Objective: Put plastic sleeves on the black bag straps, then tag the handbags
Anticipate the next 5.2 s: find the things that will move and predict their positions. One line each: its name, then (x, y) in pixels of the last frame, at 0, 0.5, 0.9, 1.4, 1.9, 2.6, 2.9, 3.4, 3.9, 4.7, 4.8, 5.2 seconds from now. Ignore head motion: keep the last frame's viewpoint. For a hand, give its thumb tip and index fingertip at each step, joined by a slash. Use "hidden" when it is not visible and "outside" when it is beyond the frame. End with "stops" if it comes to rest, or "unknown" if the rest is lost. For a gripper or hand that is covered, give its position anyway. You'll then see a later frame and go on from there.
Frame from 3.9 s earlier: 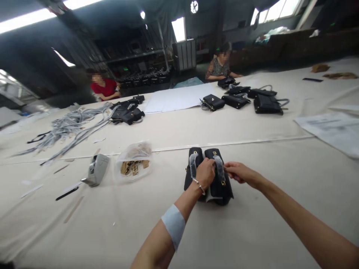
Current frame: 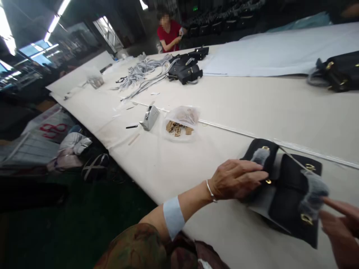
brown paper hang tag with string: hidden hidden hidden (149, 142) (183, 166) (196, 176) (188, 187) (268, 194) (272, 173) (278, 145) (269, 145) (258, 141)
left hand: (259, 182)/(264, 175) (178, 138)/(179, 137) (179, 133)/(178, 133) (157, 123)/(159, 127) (185, 163)/(183, 164) (198, 169)/(196, 175) (211, 181)/(208, 186) (245, 157)/(253, 159) (246, 152)/(244, 154) (253, 137)/(254, 140) (253, 136)/(253, 139) (255, 134)/(254, 137)

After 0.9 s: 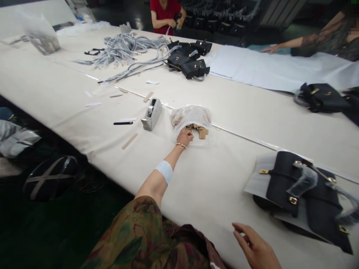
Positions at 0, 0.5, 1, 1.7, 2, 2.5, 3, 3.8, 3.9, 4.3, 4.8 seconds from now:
brown paper hang tag with string: hidden (198, 159) (262, 197) (269, 205) (253, 218) (327, 214) (326, 193) (325, 164) (315, 162) (307, 159) (309, 164)
left hand: (193, 137)/(193, 137) (220, 136)/(212, 138) (275, 196)/(262, 194) (264, 195)/(258, 199) (280, 208)/(272, 212) (288, 172)/(296, 174) (284, 166)/(281, 168) (295, 153)/(292, 154) (297, 152)/(292, 154) (304, 151)/(298, 154) (300, 159)/(297, 157)
right hand: (234, 232)/(232, 226) (249, 205)/(245, 195) (263, 199)/(256, 196) (303, 229)/(289, 224) (307, 227)/(290, 227) (322, 186)/(319, 191) (303, 179)/(296, 175) (329, 167)/(322, 167) (330, 164)/(322, 169) (319, 158)/(317, 166) (316, 159)/(311, 161)

